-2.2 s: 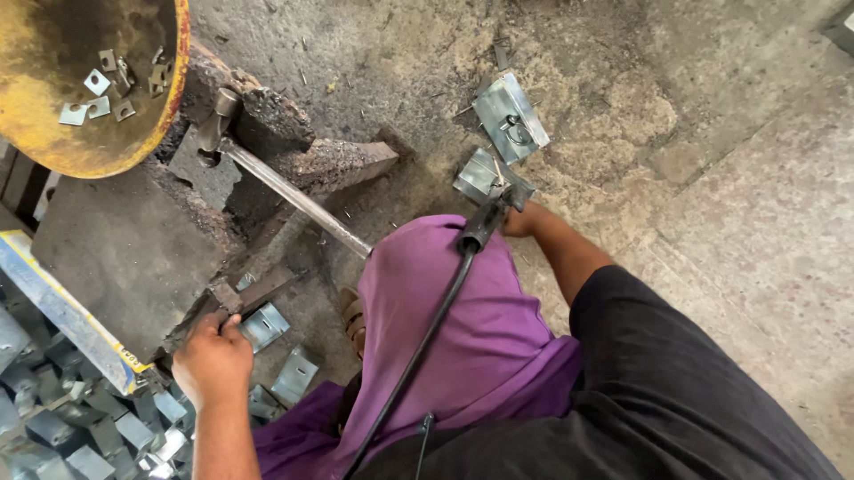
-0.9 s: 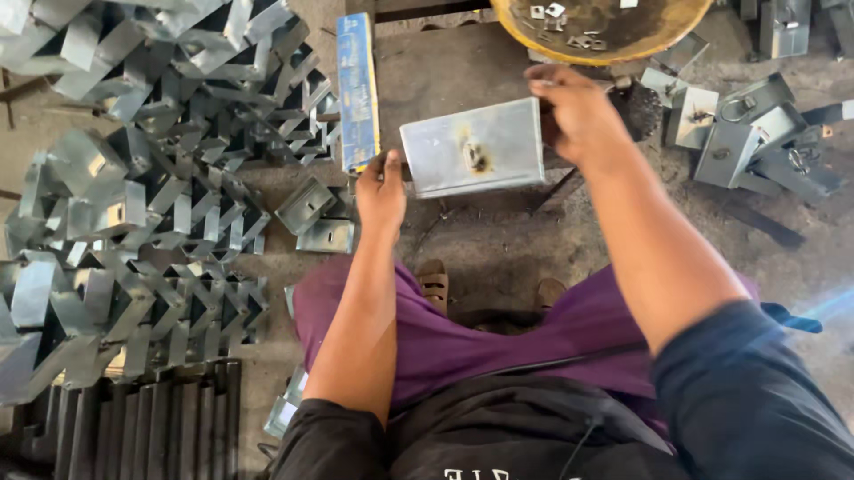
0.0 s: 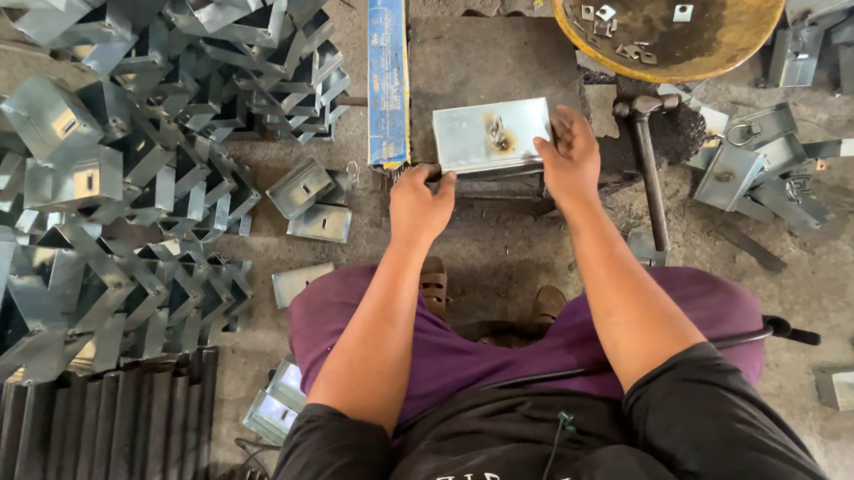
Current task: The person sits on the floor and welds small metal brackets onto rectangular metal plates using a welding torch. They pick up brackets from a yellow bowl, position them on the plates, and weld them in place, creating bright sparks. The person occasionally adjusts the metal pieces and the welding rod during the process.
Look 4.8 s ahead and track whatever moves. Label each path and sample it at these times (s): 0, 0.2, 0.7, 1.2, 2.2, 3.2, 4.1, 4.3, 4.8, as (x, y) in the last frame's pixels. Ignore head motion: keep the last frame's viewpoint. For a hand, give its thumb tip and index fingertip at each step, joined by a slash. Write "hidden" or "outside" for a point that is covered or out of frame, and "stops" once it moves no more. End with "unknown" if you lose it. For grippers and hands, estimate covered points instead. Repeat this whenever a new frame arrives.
black welding torch with cable: (790, 331) (790, 331) (790, 331) (790, 331) (790, 331) (817, 320) (839, 229) (720, 170) (530, 221)
small square metal bracket with hole: hidden hidden hidden hidden (519, 195) (468, 152) (460, 160) stops
left hand: (451, 172)/(439, 169) (447, 169)/(433, 163) (443, 155)/(432, 151) (445, 152)/(436, 147) (487, 176)/(508, 187) (463, 163)/(462, 169) (453, 161)/(456, 179) stops
right hand: (538, 139)/(558, 107) (567, 129)/(589, 101) (669, 70)/(683, 57) (652, 76)/(657, 59) (520, 187)/(515, 153) (803, 279)/(837, 279) outside (786, 150)/(730, 153) (535, 259)/(564, 200)

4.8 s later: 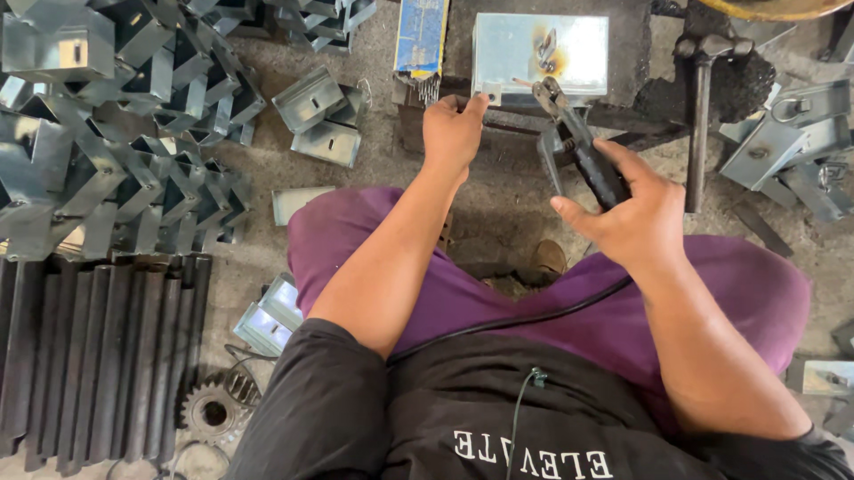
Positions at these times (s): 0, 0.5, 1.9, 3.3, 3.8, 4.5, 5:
black welding torch with cable: (582, 144) (587, 154) (593, 138) (506, 169) (506, 160) (514, 163) (748, 84)
small square metal bracket with hole: (490, 95) hidden hidden hidden hidden hidden (525, 99)
left hand: (483, 94)/(482, 114) (486, 93)/(485, 106) (486, 87)/(484, 101) (356, 33)/(372, 40) (362, 26)/(379, 37) (361, 24)/(377, 36) (386, 39)/(399, 60)
right hand: (560, 203)/(606, 142) (555, 205)/(596, 142) (572, 185)/(612, 128) (488, 200)/(500, 129) (493, 192)/(518, 123) (499, 188)/(519, 122) (698, 136)/(712, 106)

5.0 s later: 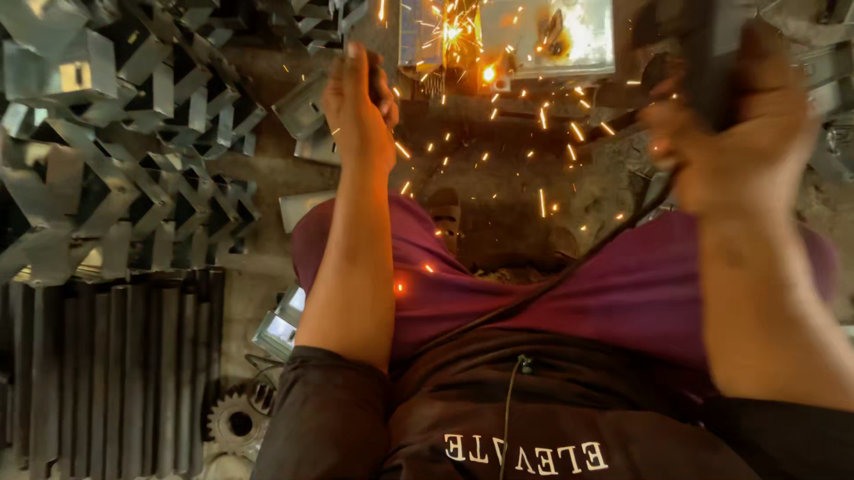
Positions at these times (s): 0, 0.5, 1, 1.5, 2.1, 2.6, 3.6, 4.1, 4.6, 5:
galvanized metal box plate with ring: (547, 37) (547, 37) (514, 61) (519, 16) (538, 97) (535, 87) (545, 78) stops
black welding torch with cable: (710, 60) (781, 93) (804, 84) (798, 90) (746, 105) (689, 107) (654, 106) (685, 82) (599, 150) (571, 163)
small square metal bracket with hole: (498, 84) (498, 84) hidden hidden (591, 48) (579, 34) (577, 28) (576, 26) (576, 26) hidden
small square metal bracket with hole: hidden hidden hidden hidden hidden hidden hidden (523, 148) (491, 122) (493, 126)
left hand: (355, 50)/(371, 69) (621, 126)/(607, 79) (562, 99)/(578, 46) outside (481, 171)/(476, 54) (482, 141)/(477, 26) (496, 177)/(490, 166) (494, 147)/(492, 148) (477, 130)/(475, 145) (480, 129)/(480, 142)
right hand: (677, 115)/(688, 83) (823, 87)/(773, 68) (824, 91)/(788, 84) (832, 90)/(785, 89) (786, 97)/(731, 106) (663, 139)/(712, 90) (622, 146)/(668, 87) (660, 120)/(693, 72) (583, 208)/(618, 136) (553, 223)/(585, 150)

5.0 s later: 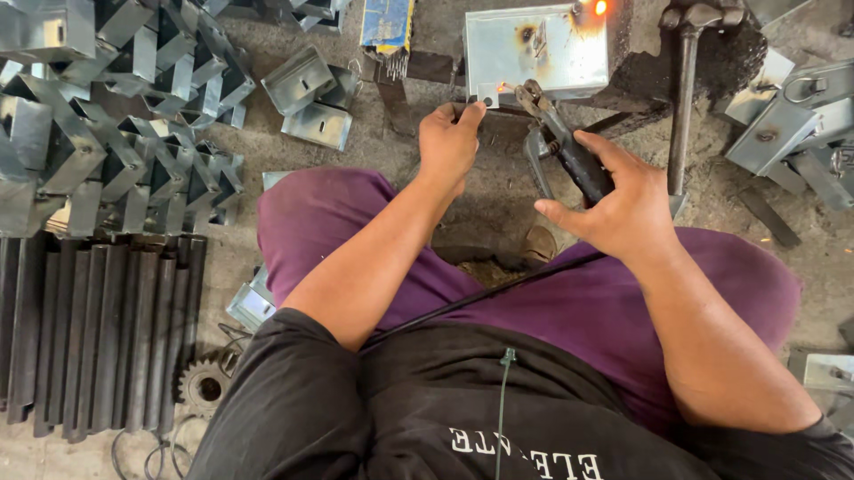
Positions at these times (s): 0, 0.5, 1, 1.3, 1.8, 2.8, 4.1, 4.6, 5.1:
black welding torch with cable: (566, 144) (569, 143) (571, 145) (571, 150) (542, 159) (484, 178) (510, 168) (512, 167) (792, 111)
small square metal bracket with hole: (487, 97) hidden hidden hidden hidden (511, 96) stops
left hand: (480, 102)/(479, 117) (484, 102)/(484, 109) (481, 102)/(484, 107) (483, 99)/(483, 110) (483, 97)/(485, 108) (399, 45)/(400, 51) (404, 31)/(404, 43) (404, 36)/(405, 42) (538, 132)/(541, 128)
right hand: (541, 206)/(582, 132) (543, 204)/(581, 131) (543, 204)/(581, 131) (541, 205)/(580, 128) (545, 200)/(584, 125) (495, 224)/(495, 160) (512, 204)/(515, 138) (511, 198)/(516, 134) (805, 137)/(773, 103)

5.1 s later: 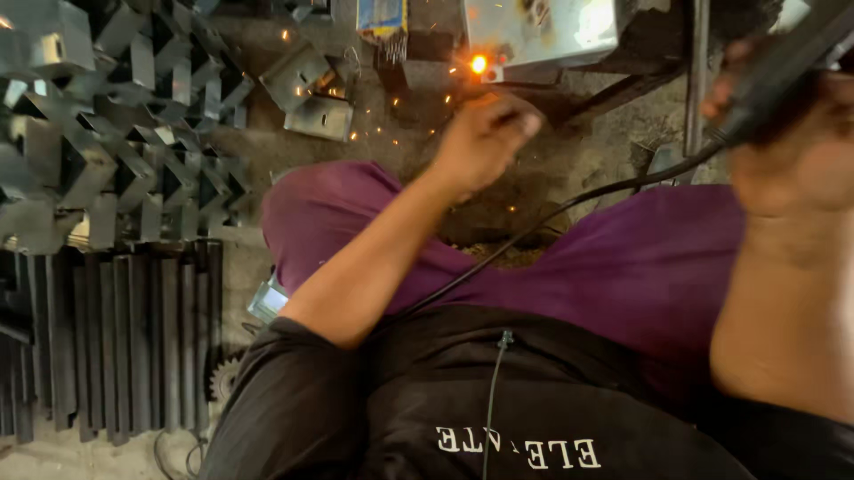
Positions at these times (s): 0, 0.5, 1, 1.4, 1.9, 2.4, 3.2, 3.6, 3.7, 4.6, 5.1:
galvanized metal box plate with ring: (542, 27) (590, 16) (622, 12) (769, 208) hidden hidden hidden hidden hidden hidden hidden
galvanized metal box plate with ring: (670, 163) (670, 163) (670, 163) (670, 163) (670, 163) (670, 163) (681, 249) (666, 251) (657, 256) outside outside
black welding torch with cable: (781, 73) outside (826, 353) (831, 277) stops
left hand: (524, 115)/(527, 110) (556, 69)/(561, 80) (537, 11)/(539, 34) (594, 169)/(582, 179) outside (561, 108)/(551, 89) (566, 90)/(560, 81) (555, 95)/(548, 86) (554, 92)/(547, 83) outside/(462, 10) (470, 26)/(460, 8)
right hand: (799, 99)/(765, 65) outside (764, 342)/(736, 331) (732, 375)/(712, 375) (713, 388)/(701, 382) (688, 352)/(677, 348) (654, 269)/(680, 283) (640, 267)/(636, 272) (648, 272)/(635, 274) outside (606, 31)/outside

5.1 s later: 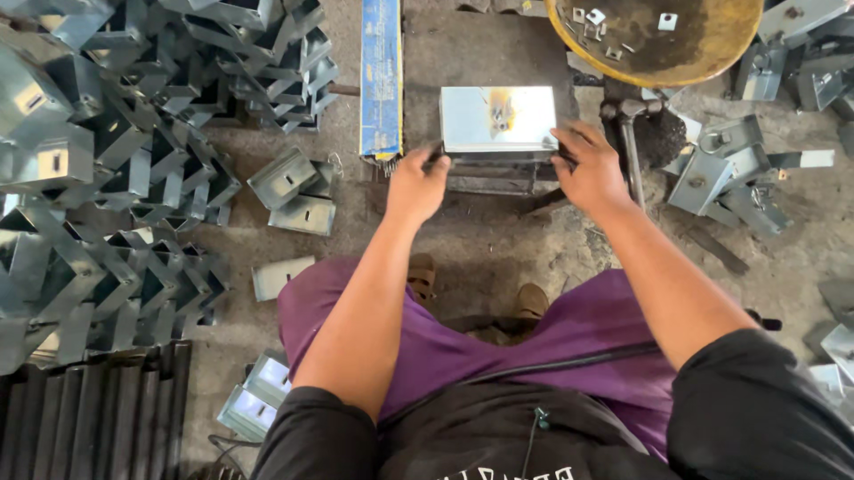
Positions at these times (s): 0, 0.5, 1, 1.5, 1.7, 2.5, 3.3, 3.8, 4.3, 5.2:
galvanized metal box plate with ring: (499, 119) (508, 128) (515, 130) stops
black welding torch with cable: (763, 321) (763, 321) (763, 321) (763, 321) (763, 321) (763, 321) (763, 321) (808, 333) outside (534, 197)
small square metal bracket with hole: hidden hidden hidden hidden hidden (575, 77) (498, 166) (482, 161) (463, 154) (464, 159)
left hand: (444, 158)/(435, 143) (450, 164)/(444, 157) (445, 150)/(437, 154) (448, 141)/(443, 145) (447, 141)/(441, 144) (459, 138)/(470, 134) (501, 170)/(496, 171) (480, 163)/(478, 158) (457, 157)/(460, 163) (458, 162)/(460, 176)
right hand: (554, 160)/(550, 136) (554, 164)/(557, 149) (678, 78)/(679, 70) (616, 53)/(610, 24) (617, 57)/(605, 34) (592, 76)/(584, 71) (569, 194)/(576, 168) (798, 304)/(785, 316) outside/(813, 198) (521, 252)/(554, 185)

